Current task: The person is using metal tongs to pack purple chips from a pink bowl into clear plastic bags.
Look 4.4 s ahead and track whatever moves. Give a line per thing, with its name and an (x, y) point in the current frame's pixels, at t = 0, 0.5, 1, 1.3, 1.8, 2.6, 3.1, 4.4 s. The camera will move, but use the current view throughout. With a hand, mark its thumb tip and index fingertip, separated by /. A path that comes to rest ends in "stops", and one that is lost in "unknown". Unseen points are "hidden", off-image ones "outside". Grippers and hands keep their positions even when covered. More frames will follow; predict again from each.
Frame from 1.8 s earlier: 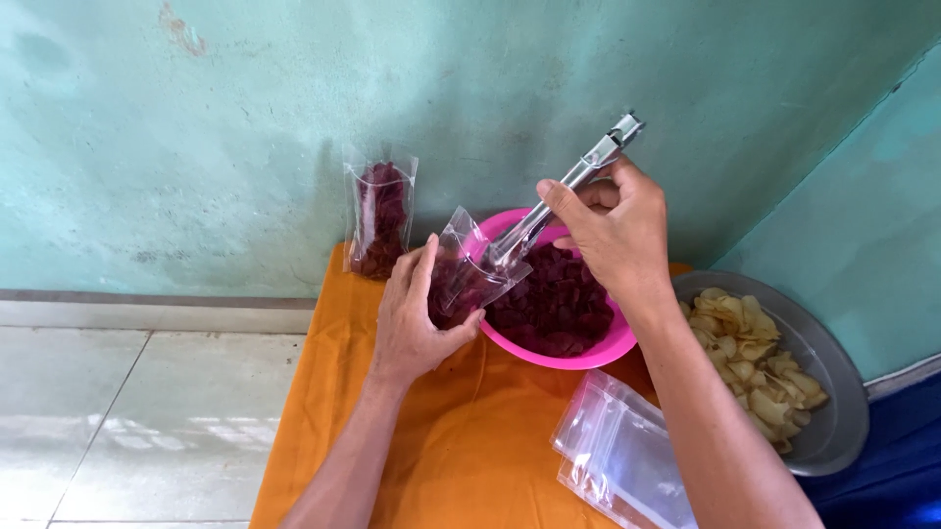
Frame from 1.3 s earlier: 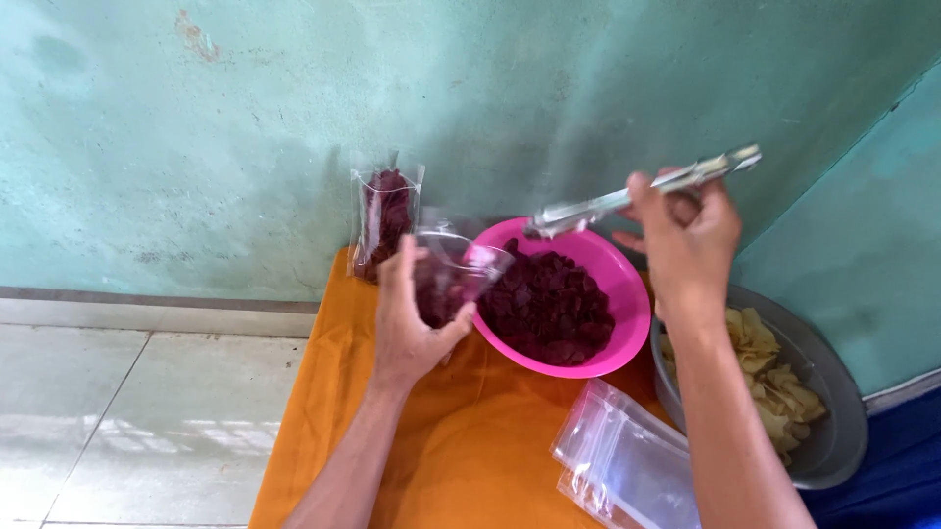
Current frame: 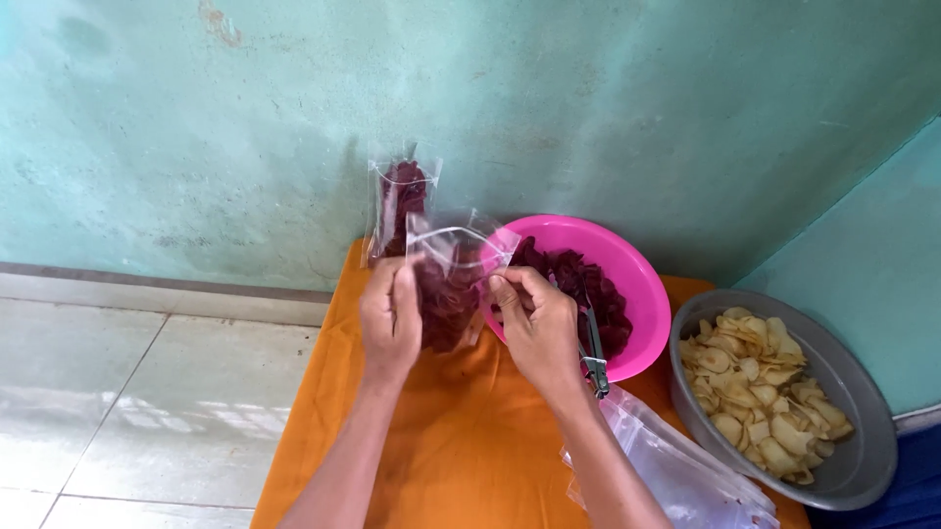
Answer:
clear plastic bag of purple chips: (451, 284) (442, 279) (431, 285) (422, 278) (438, 282) (398, 266) (427, 263) (446, 301)
left hand: (404, 273)/(425, 258) (405, 273)/(413, 269) (397, 297)/(400, 294) (393, 301)/(412, 294) (407, 310)/(427, 310) (367, 299)/(390, 318) (388, 303)/(405, 309) (394, 354)/(394, 343)
right hand: (500, 280)/(492, 276) (500, 281)/(499, 270) (505, 295)/(503, 280) (506, 301)/(503, 285) (506, 299)/(508, 280) (483, 311)/(482, 300) (478, 346)/(471, 366) (468, 370)/(464, 392)

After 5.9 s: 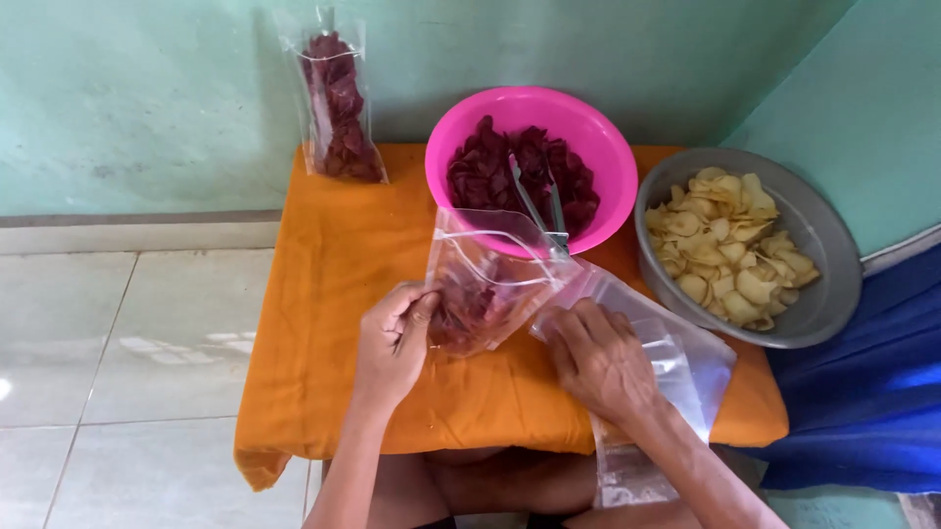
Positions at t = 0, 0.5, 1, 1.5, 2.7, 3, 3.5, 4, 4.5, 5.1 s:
metal tongs: (543, 210) (543, 210) (543, 210) (543, 210) (543, 210) (540, 220) (582, 101) (556, 119) (588, 111) (504, 130)
clear plastic bag of purple chips: (485, 289) (436, 275) (442, 278) (441, 275) (367, 193) (390, 158) (404, 161) (396, 168) (410, 174) (426, 183)
stack of empty clear plastic bags: (654, 367) (649, 339) (630, 364) (630, 363) (613, 344) stops
left hand: (437, 295)/(453, 299) (393, 290)/(411, 288) (400, 296)/(416, 289) (399, 288)/(416, 289) (422, 232)/(356, 140) (427, 193)/(381, 114) (434, 208)/(387, 116) (420, 206)/(387, 128) (437, 221)/(393, 125) (446, 231)/(411, 132)
right hand: (549, 329)/(545, 315) (505, 353)/(505, 336) (559, 388)/(559, 285) (547, 372)/(556, 290) (579, 174)/(523, 155) (560, 203)/(518, 211) (558, 96)/(582, 94) (535, 131)/(548, 108) (601, 89)/(601, 95) (492, 132)/(505, 104)

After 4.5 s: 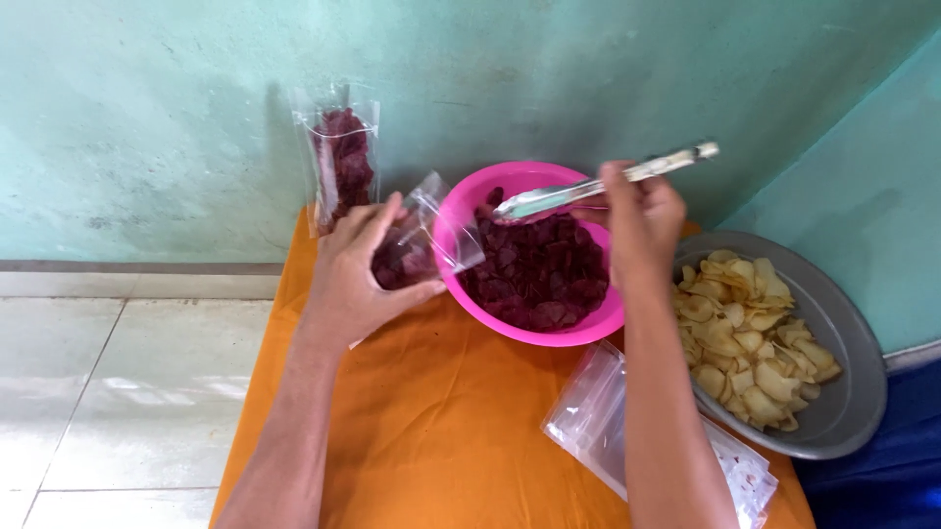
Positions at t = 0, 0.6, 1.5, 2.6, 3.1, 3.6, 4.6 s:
metal tongs: (603, 184) (514, 205) (596, 192) (542, 208) (621, 180) (598, 201) (566, 197)
clear plastic bag of purple chips: (415, 247) (432, 258) (426, 248) (425, 267) (391, 239) (424, 244) (423, 258)
left hand: (441, 297)/(399, 196) (451, 310)/(418, 205) (447, 293)/(416, 203) (450, 316)/(417, 201) (427, 270)/(374, 190) (449, 287)/(398, 193) (446, 306)/(406, 199)
right hand: (618, 166)/(617, 170) (504, 209)/(517, 180) (592, 184)/(607, 186) (522, 228)/(536, 197) (634, 170)/(647, 161) (580, 197)/(600, 193) (580, 181)/(585, 179)

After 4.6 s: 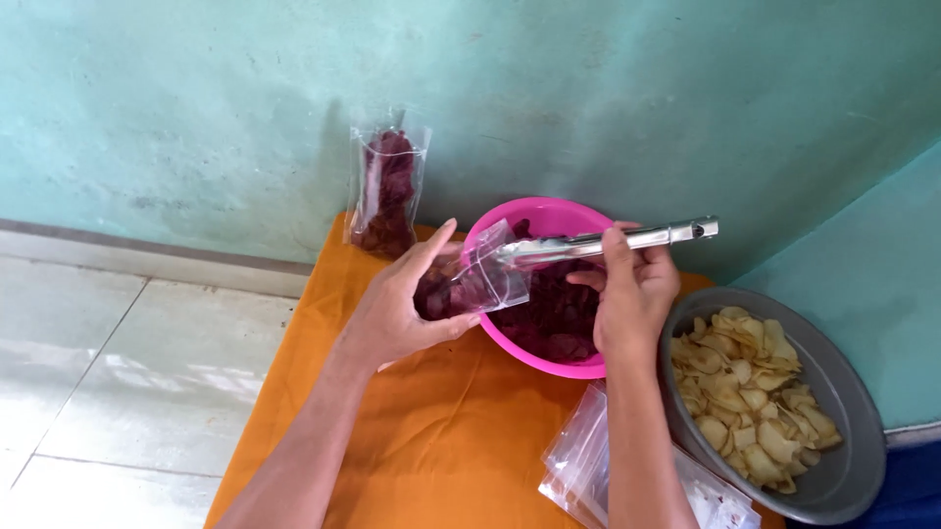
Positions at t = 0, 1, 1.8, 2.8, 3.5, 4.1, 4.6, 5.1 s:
metal tongs: (603, 242) (638, 247) (624, 246) (599, 251) (650, 243) (642, 242) (643, 241) (669, 240)
clear plastic bag of purple chips: (463, 281) (454, 272) (463, 273) (462, 273) (461, 270) (432, 261) (448, 265) (453, 267)
left hand: (478, 330)/(456, 224) (470, 317)/(441, 219) (474, 318)/(447, 223) (475, 316)/(448, 222) (473, 320)/(447, 222) (458, 303)/(416, 218) (470, 306)/(436, 213) (473, 307)/(441, 214)
right hand: (618, 229)/(622, 228) (631, 238)/(653, 236) (605, 239)/(623, 237) (573, 272)/(596, 248) (661, 233)/(670, 232) (659, 233)/(667, 227) (613, 236)/(639, 237) (643, 236)/(663, 240)

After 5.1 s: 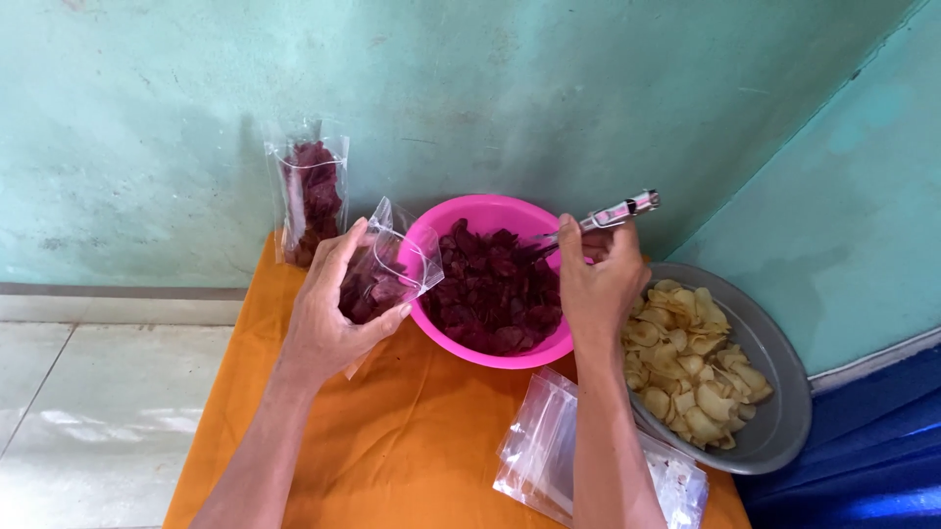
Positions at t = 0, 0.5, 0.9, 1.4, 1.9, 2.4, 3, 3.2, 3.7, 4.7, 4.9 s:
metal tongs: (591, 223) (585, 223) (577, 229) (589, 226) (602, 224) (519, 243) (536, 242) (534, 238) (522, 233) (517, 236) (507, 242)
clear plastic bag of purple chips: (385, 273) (382, 269) (383, 270) (383, 270) (396, 274) (389, 265) (383, 269) (387, 269) (380, 299) (378, 299) (383, 310)
left hand: (410, 310)/(366, 222) (409, 310)/(363, 220) (409, 308)/(363, 221) (410, 307)/(364, 221) (425, 316)/(367, 218) (408, 298)/(354, 212) (354, 253)/(356, 265) (351, 252)/(362, 264) (348, 258)/(371, 273) (350, 256)/(368, 268) (359, 261)/(377, 278)
right hand: (567, 222)/(587, 223) (564, 221)/(591, 211) (558, 229)/(577, 218) (579, 218)/(595, 216) (619, 209)/(626, 206) (502, 247)/(523, 229) (520, 238)/(544, 224) (528, 237)/(548, 224) (526, 235)/(544, 219) (530, 218)/(537, 229) (516, 226)/(526, 234)

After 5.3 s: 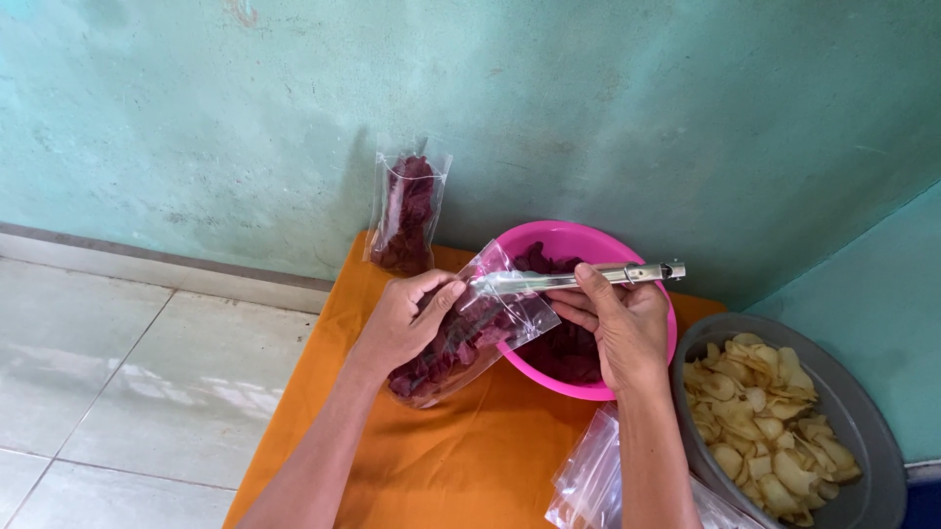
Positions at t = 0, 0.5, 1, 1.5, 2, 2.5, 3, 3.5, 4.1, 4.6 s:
metal tongs: (578, 279) (591, 284) (611, 283) (599, 289) (581, 299) (649, 269) (633, 271) (609, 283) (661, 269) (629, 279)
clear plastic bag of purple chips: (465, 329) (467, 327) (466, 336) (469, 339) (478, 361) (453, 313) (452, 280) (458, 284) (468, 285) (487, 293)
left hand: (457, 285)/(472, 297) (448, 279)/(470, 299) (453, 288)/(469, 307) (459, 293)/(470, 310) (473, 309)/(486, 327) (428, 265)/(447, 277) (483, 322)/(421, 226) (465, 321)/(454, 246) (483, 331)/(454, 241) (492, 342)/(469, 250)
right hand: (583, 267)/(590, 274) (600, 267)/(613, 276) (625, 269)/(635, 276) (609, 270)/(621, 279) (596, 271)/(607, 289) (681, 255)/(676, 275) (614, 260)/(649, 257) (591, 283)/(616, 269) (679, 259)/(688, 258) (625, 267)/(644, 260)

